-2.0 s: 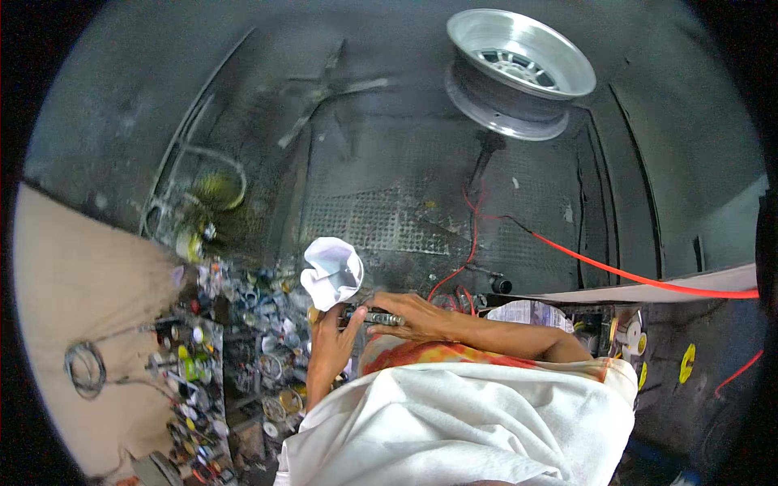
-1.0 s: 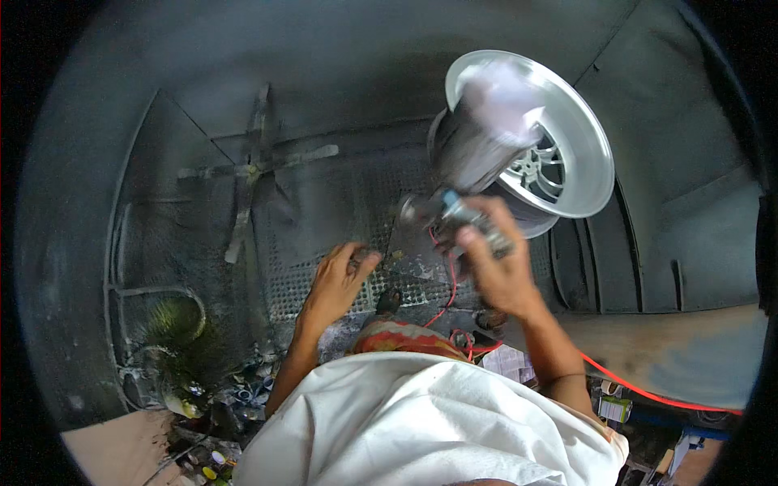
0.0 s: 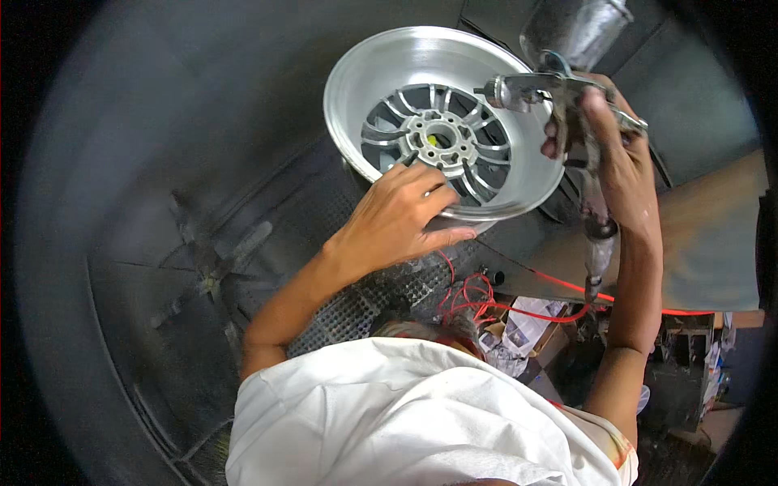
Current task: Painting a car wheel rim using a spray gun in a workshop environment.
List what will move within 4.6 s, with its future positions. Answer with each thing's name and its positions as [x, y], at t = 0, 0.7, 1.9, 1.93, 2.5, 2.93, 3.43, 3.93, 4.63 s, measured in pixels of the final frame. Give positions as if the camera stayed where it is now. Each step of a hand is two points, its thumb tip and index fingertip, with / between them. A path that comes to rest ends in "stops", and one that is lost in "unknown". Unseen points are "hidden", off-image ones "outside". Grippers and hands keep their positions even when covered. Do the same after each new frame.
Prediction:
metal spray gun with paint cup: [562, 85] [500, 104] [624, 111] [627, 117] [647, 129] [639, 129] [624, 133] [621, 127] [646, 151]
silver alloy car wheel rim: [440, 134] [440, 137] [420, 94] [421, 93] [471, 94] [461, 137] [464, 150] [481, 164] [465, 145]
left hand: [465, 232]/[450, 203] [469, 228]/[429, 213] [532, 100]/[513, 113] [527, 102]/[507, 115] [481, 140]/[398, 153] [319, 95]/[327, 106] [374, 182]/[376, 164] [397, 207]/[395, 197] [355, 150]/[359, 151]
right hand: [586, 91]/[559, 103] [487, 112]/[491, 129] [629, 113]/[615, 128] [631, 118]/[616, 131] [663, 150]/[635, 148] [645, 141]/[627, 143] [630, 142]/[614, 145] [624, 133]/[610, 142] [659, 160]/[643, 154]

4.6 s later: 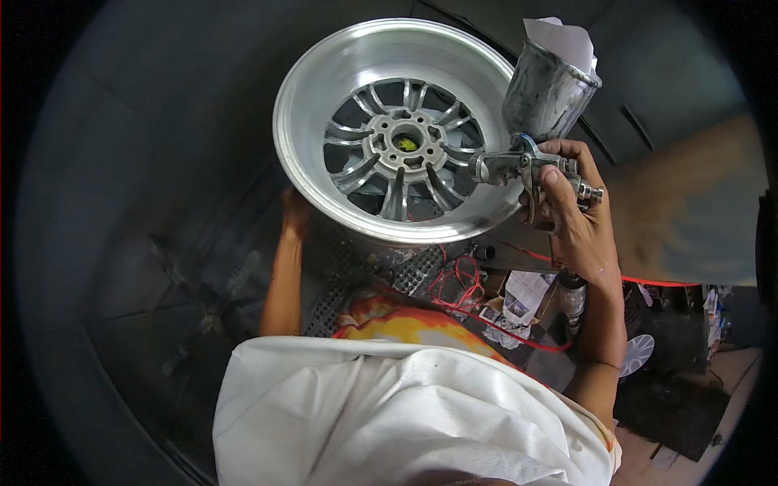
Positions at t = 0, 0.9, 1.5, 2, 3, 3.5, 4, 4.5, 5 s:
metal spray gun with paint cup: [532, 148] [495, 136] [518, 80] [502, 161] [380, 153] [391, 83] [334, 114] [465, 233] [558, 301]
silver alloy car wheel rim: [405, 139] [397, 123] [405, 119] [397, 129] [344, 135] stops
left hand: [306, 179]/[312, 176] [395, 253]/[405, 244] [330, 209]/[335, 202] [358, 242]/[364, 237] [393, 137]/[402, 101] [189, 71]/[203, 63] [235, 125]/[238, 110] [414, 231]/[412, 210] [504, 287]/[508, 251]
right hand: [543, 159]/[535, 147] [501, 153]/[495, 143] [505, 77]/[515, 85] [501, 175]/[510, 175] [387, 146]/[405, 122] [378, 94]/[405, 81] [337, 132]/[349, 124] [441, 273]/[452, 249] [538, 324]/[554, 298]

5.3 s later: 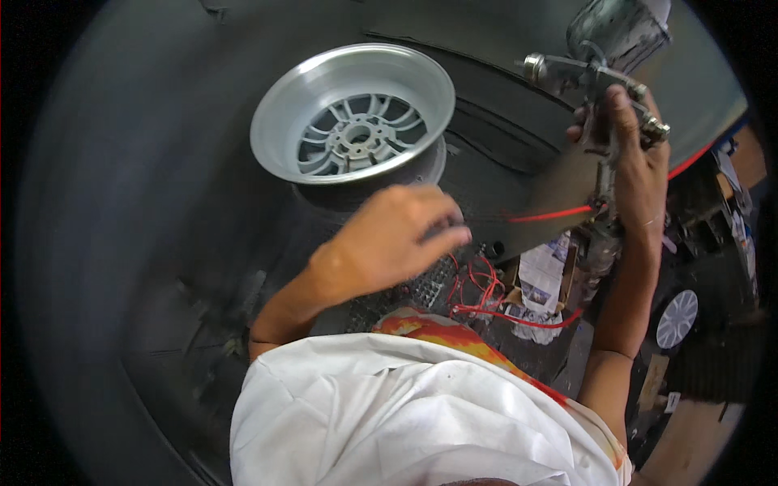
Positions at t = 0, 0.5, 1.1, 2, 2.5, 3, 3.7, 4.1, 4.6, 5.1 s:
metal spray gun with paint cup: [593, 75] outside [378, 33] [372, 49] [353, 45] [333, 102] [293, 127] [311, 133] [313, 106] [297, 107]
silver alloy car wheel rim: [356, 131] [356, 131] [356, 131] [372, 135] [371, 136] [353, 149] [351, 160] stops
left hand: [459, 234]/[451, 217] [363, 173]/[361, 161] outside [287, 175]/[295, 184] [313, 200]/[322, 205] [321, 229]/[330, 229] [335, 242]/[344, 239] [317, 241]/[327, 239] [296, 228]/[305, 228] [290, 215]/[298, 215]
right hand: [612, 94]/[593, 91] outside [402, 19]/[397, 13] [376, 55]/[381, 61] [349, 59]/[359, 60] [333, 113]/[342, 111] [295, 131]/[303, 130] [312, 134]/[318, 135] [310, 116]/[321, 111] [296, 118]/[304, 110]

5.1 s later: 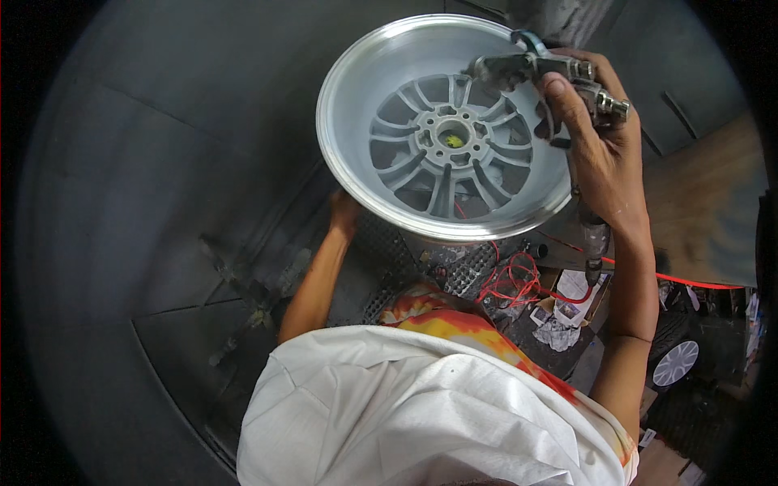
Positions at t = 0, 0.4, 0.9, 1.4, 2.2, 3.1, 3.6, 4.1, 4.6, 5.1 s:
metal spray gun with paint cup: [541, 63] [476, 104] [487, 133] [517, 95] [504, 62] [477, 112] [624, 204] [514, 263] [547, 256] [565, 261]
silver alloy car wheel rim: [451, 132] [442, 139] [444, 138] [451, 133] [434, 120] [404, 118] [407, 104] [395, 92] [406, 90] [392, 82]
left hand: [354, 180]/[361, 180] [388, 227]/[398, 221] [373, 222]/[384, 222] [351, 173]/[360, 172] [356, 202]/[364, 195] [405, 204]/[411, 198] [370, 187]/[381, 182] [312, 155]/[334, 160] [311, 150]/[340, 152] [291, 144]/[322, 141]
right hand: [546, 84]/[542, 73] [493, 113]/[491, 106] [493, 151]/[494, 141] [520, 112]/[519, 102] outside [462, 103]/[493, 111] [612, 226]/[614, 209] [497, 284]/[512, 268] [527, 276]/[543, 260] [541, 281]/[561, 266]

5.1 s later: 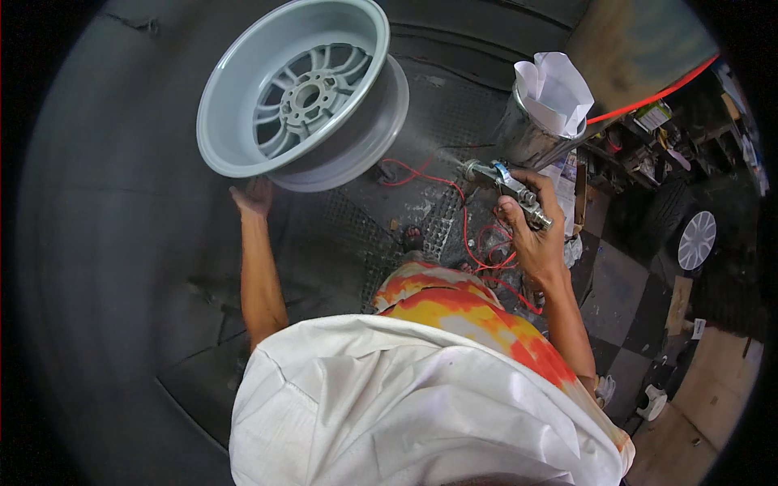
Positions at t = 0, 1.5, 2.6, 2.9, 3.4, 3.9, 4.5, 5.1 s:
metal spray gun with paint cup: [513, 168] [553, 176] [459, 192] [555, 152] [214, 394] outside stops
silver alloy car wheel rim: [304, 95] [297, 86] [267, 103] [288, 156] [274, 142] stops
left hand: [229, 184]/[258, 172] [182, 53]/[183, 86] outside [291, 117]/[300, 104] [374, 388]/[320, 389] outside outside outside
right hand: [497, 198]/[513, 176] [513, 198]/[533, 178] [471, 229]/[477, 200] [543, 176]/[546, 149] [264, 443]/[229, 404] [406, 431]/[376, 434] [478, 300]/[471, 292] [449, 295]/[448, 291]

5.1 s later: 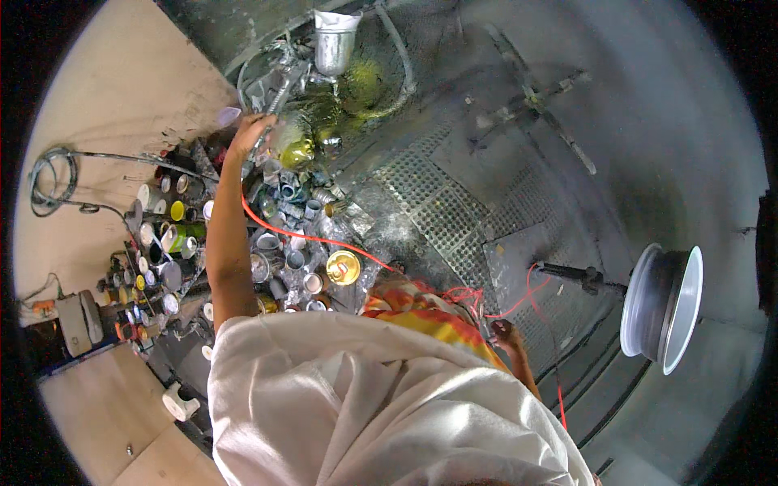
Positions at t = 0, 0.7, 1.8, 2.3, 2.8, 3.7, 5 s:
silver alloy car wheel rim: [663, 307] [663, 307] [636, 288] [661, 296] [692, 345] [615, 296] hidden
left hand: [271, 115]/[274, 122] [259, 118]/[240, 114] [653, 354]/[653, 382] [647, 355]/[648, 376] [681, 307]/[676, 315] [623, 224]/[612, 226] [279, 113]/[248, 111]
right hand: [491, 325]/[491, 324] [515, 312]/[518, 313] [708, 253]/[701, 261] [721, 255]/[715, 267] unknown

